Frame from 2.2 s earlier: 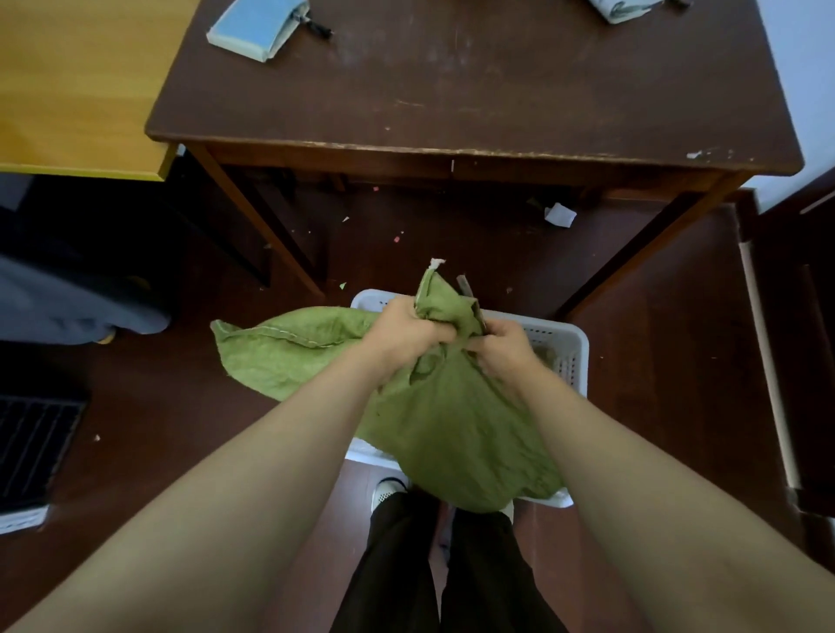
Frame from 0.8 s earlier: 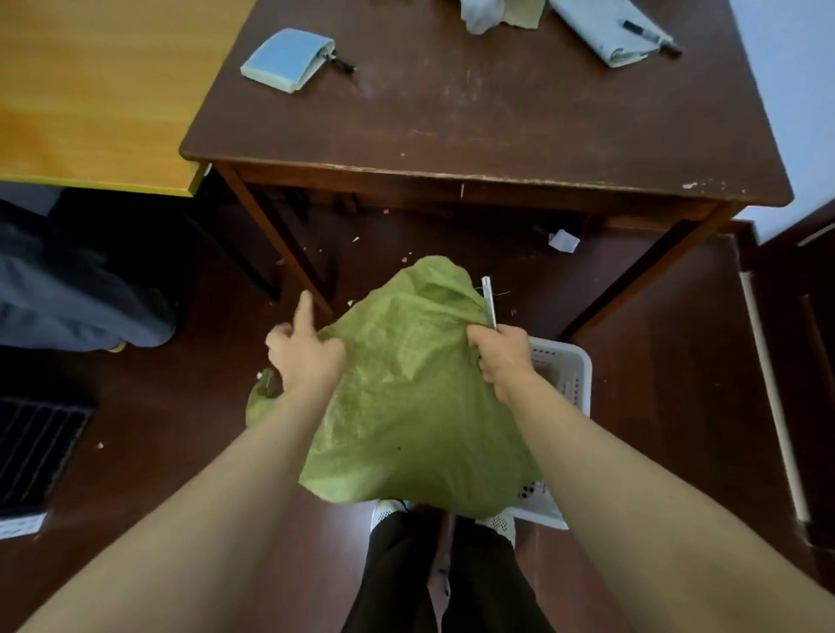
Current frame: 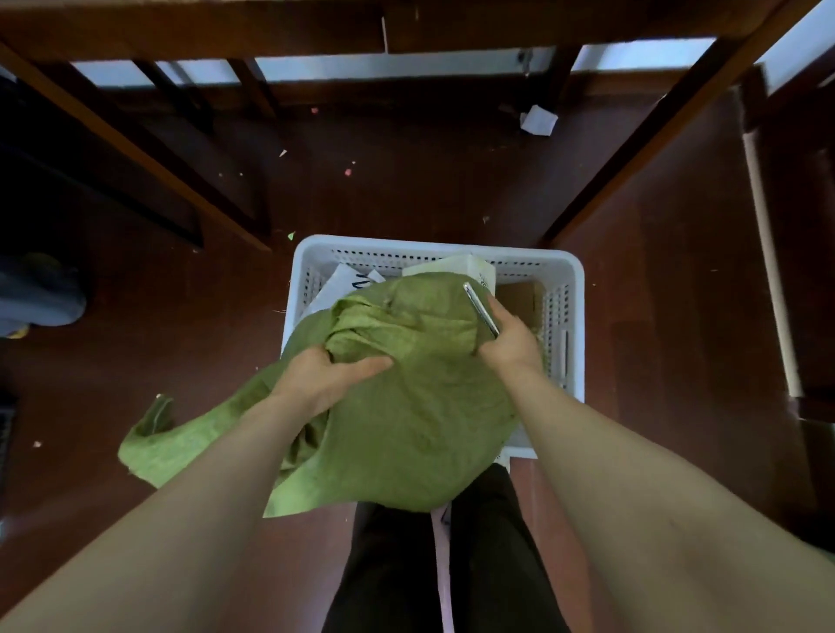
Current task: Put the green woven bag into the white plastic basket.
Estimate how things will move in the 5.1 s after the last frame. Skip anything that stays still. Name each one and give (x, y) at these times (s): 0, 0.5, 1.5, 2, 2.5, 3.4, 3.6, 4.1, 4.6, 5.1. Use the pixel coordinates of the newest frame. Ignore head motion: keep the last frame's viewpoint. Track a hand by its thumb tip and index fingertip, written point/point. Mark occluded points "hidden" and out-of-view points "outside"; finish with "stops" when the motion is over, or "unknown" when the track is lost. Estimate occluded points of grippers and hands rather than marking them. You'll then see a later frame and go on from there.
green woven bag: (391, 398) (393, 402) (407, 422) (385, 367) (428, 330) (384, 294) (394, 294) (398, 303) (418, 272) (319, 353)
silver utility knife: (483, 311) (458, 296) (513, 276) (552, 241) (588, 242) (539, 180) (572, 162) (537, 160) (653, 81) (289, 255)
left hand: (389, 359)/(356, 370) (372, 368)/(362, 361) (351, 375)/(334, 373) (334, 307)/(323, 293) (415, 252)/(396, 186) (305, 341)/(219, 211) (323, 421)/(206, 274) (247, 277)/(240, 283) (236, 107)/(250, 120) (363, 358)/(284, 309)
right hand: (487, 344)/(484, 296) (472, 323)/(453, 314) (491, 319)/(488, 321) (534, 283)/(529, 296) (566, 287)/(570, 298) (474, 248)/(504, 238) (504, 228)/(541, 224) (487, 202)/(495, 208) (606, 125)/(598, 163) (270, 315)/(288, 308)

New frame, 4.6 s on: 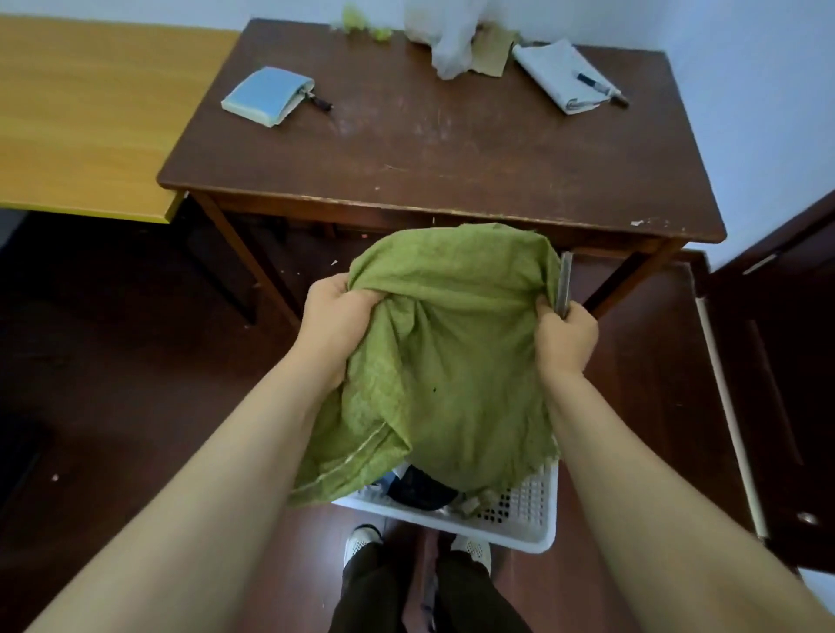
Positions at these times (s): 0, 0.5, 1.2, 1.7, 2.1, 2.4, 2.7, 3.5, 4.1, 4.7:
green woven bag: (444, 359) (372, 402) (379, 419) (347, 415) (344, 427) (357, 404) (350, 403) (391, 429) (404, 441) (402, 432)
silver utility knife: (564, 286) (371, 341) (482, 416) (481, 379) (492, 438) (475, 386) (487, 383) (496, 404) (477, 375) (508, 385)
left hand: (386, 285)/(391, 291) (398, 410)/(349, 374) (322, 403)/(294, 349) (452, 476)/(447, 425) (422, 439)/(426, 425) (409, 387)/(418, 377) (408, 378)/(418, 368) (419, 415)/(390, 412) (407, 438)/(402, 437) (398, 376)/(404, 382)
right hand: (543, 300)/(539, 318) (353, 373)/(367, 370) (462, 422)/(489, 434) (460, 389)/(463, 390) (471, 452)/(482, 448) (462, 398)/(466, 400) (473, 392)/(481, 399) (484, 412)/(486, 422) (468, 394)/(472, 397) (488, 384)/(504, 394)

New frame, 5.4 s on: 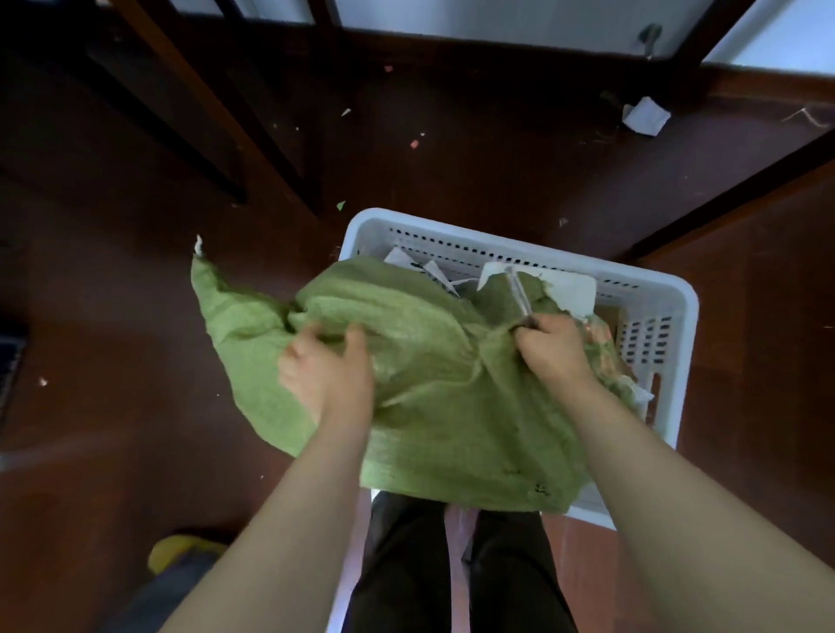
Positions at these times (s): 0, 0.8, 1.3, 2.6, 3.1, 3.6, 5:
green woven bag: (411, 385) (395, 405) (449, 382) (569, 359) (549, 367) (358, 378) (376, 329)
silver utility knife: (521, 298) (545, 288) (758, 303) hidden hidden (457, 286) (575, 370)
left hand: (351, 325)/(324, 333) (360, 266)/(409, 261) (286, 359)/(232, 424) (145, 267)/(178, 309) (91, 318)/(84, 338) (386, 402)/(363, 390) (332, 322)/(333, 281)
right hand: (513, 336)/(503, 338) (484, 382)/(494, 271) (644, 356)/(680, 372) outside outside (412, 381)/(399, 390) (503, 406)/(529, 410)

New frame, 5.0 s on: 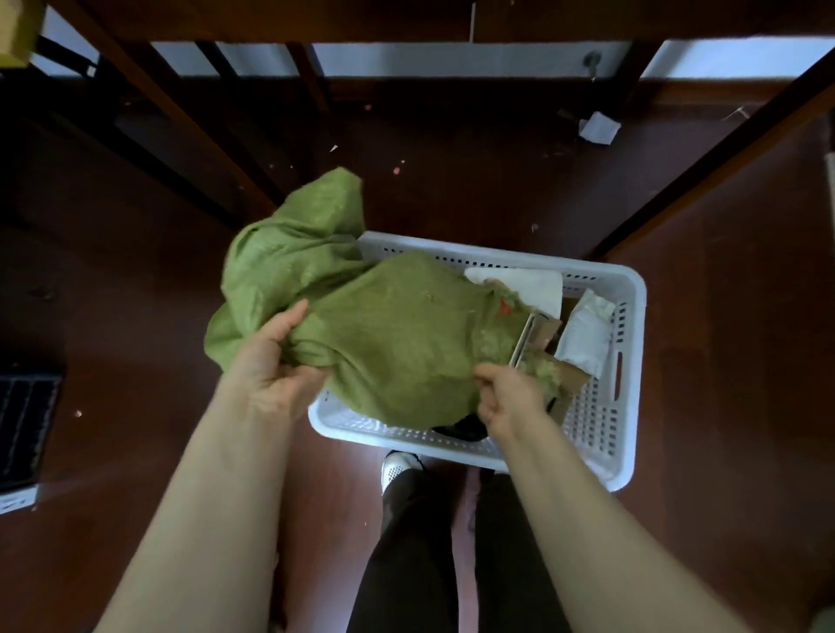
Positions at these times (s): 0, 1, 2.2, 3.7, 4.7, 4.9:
green woven bag: (365, 320) (397, 304) (417, 330) (369, 359) (432, 453) (438, 426)
silver utility knife: (523, 342) (506, 359) (582, 303) (533, 313) (503, 214) outside
left hand: (331, 306)/(331, 287) (388, 330)/(390, 348) (375, 360)/(377, 353) (304, 411)/(268, 470) (329, 227)/(355, 273) (338, 298)/(330, 218)
right hand: (473, 376)/(490, 376) (473, 397)/(486, 357) (542, 335)/(565, 292) (502, 349)/(504, 347) (445, 312)/(450, 311) (529, 152)/(552, 168)

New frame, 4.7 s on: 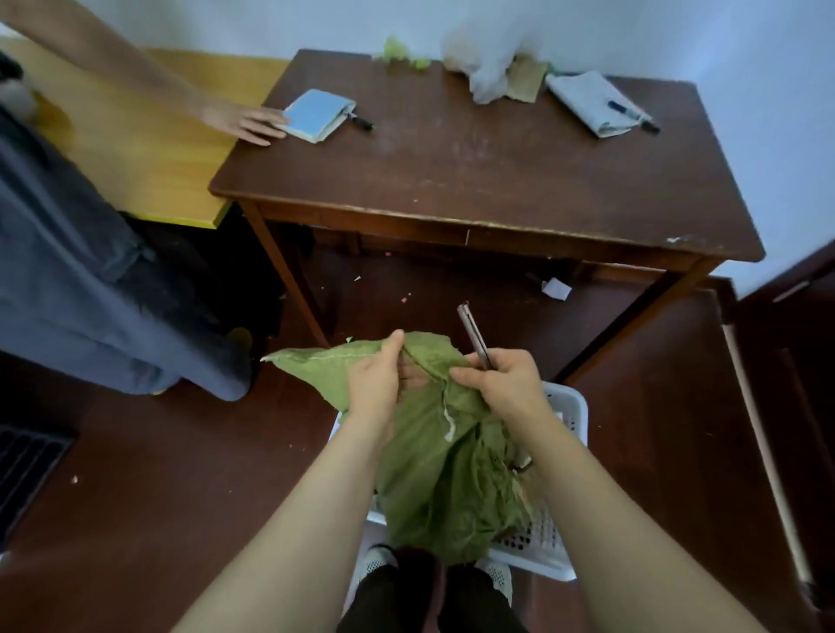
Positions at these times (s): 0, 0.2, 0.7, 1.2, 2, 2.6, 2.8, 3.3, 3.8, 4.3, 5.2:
green woven bag: (437, 444) (442, 429) (494, 344) (482, 394) (407, 383) (387, 418) (381, 434) (371, 420) (369, 430) (389, 429) (380, 419)
silver utility knife: (475, 337) (516, 284) (639, 166) (540, 215) (486, 355) (479, 402) (462, 423) (462, 398) (463, 424) (468, 424) (493, 393)
left hand: (400, 334)/(409, 355) (391, 370)/(391, 330) (401, 225)/(414, 245) (464, 322)/(470, 322) (319, 329)/(300, 346) (383, 412)/(391, 416) (370, 409)/(378, 421) (348, 371)/(357, 396) (361, 365)/(369, 386) (358, 383)/(369, 398) (337, 430)/(290, 462)
right hand: (449, 376)/(452, 373) (481, 319)/(485, 326) (596, 195)/(597, 204) (492, 239)/(507, 263) (469, 372)/(472, 388) (475, 435)/(468, 397) (473, 446)/(464, 423) (461, 421)/(452, 417) (463, 445)/(463, 444) (454, 454)/(450, 442) (465, 413)/(474, 415)

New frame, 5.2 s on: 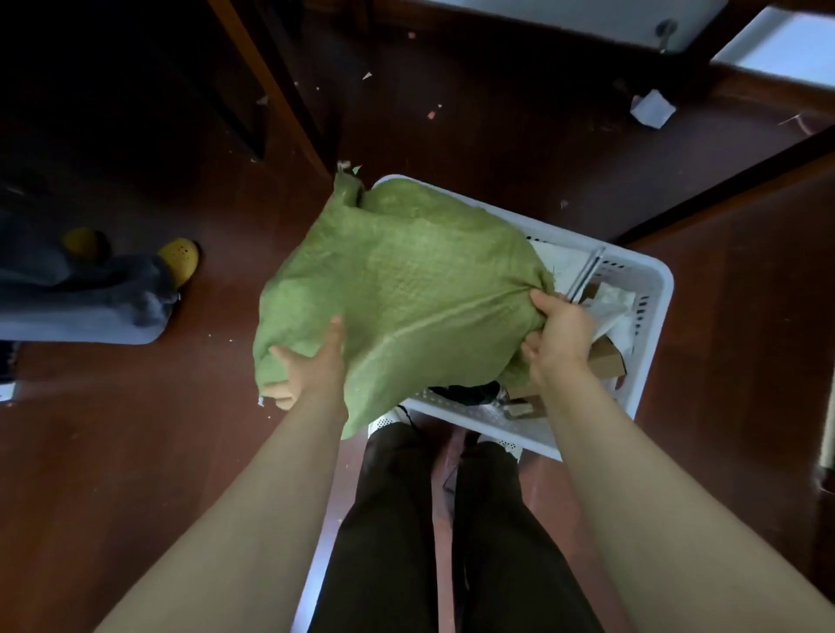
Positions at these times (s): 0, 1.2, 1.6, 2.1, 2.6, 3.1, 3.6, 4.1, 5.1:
green woven bag: (398, 300) (480, 176) (524, 181) (471, 250) (421, 255) (360, 311) (328, 340) (342, 293) (338, 318)
silver utility knife: (584, 277) (613, 241) (653, 232) (659, 254) (573, 209) (509, 279) (440, 285) (484, 223) (491, 310)
left hand: (334, 311)/(273, 345) (376, 29)/(436, 70) outside (422, 223)/(406, 256) (383, 287)/(369, 304) (328, 372)/(326, 351) (316, 410)/(324, 393) (336, 311)/(333, 327) (446, 314)/(412, 297)
right hand: (530, 300)/(547, 309) (579, 254)/(571, 268) (596, 252)/(595, 259) (627, 277)/(621, 292) (530, 242)/(538, 256) (484, 301)/(482, 307) (432, 302)/(438, 316) (458, 239)/(454, 264) (454, 336)/(457, 342)

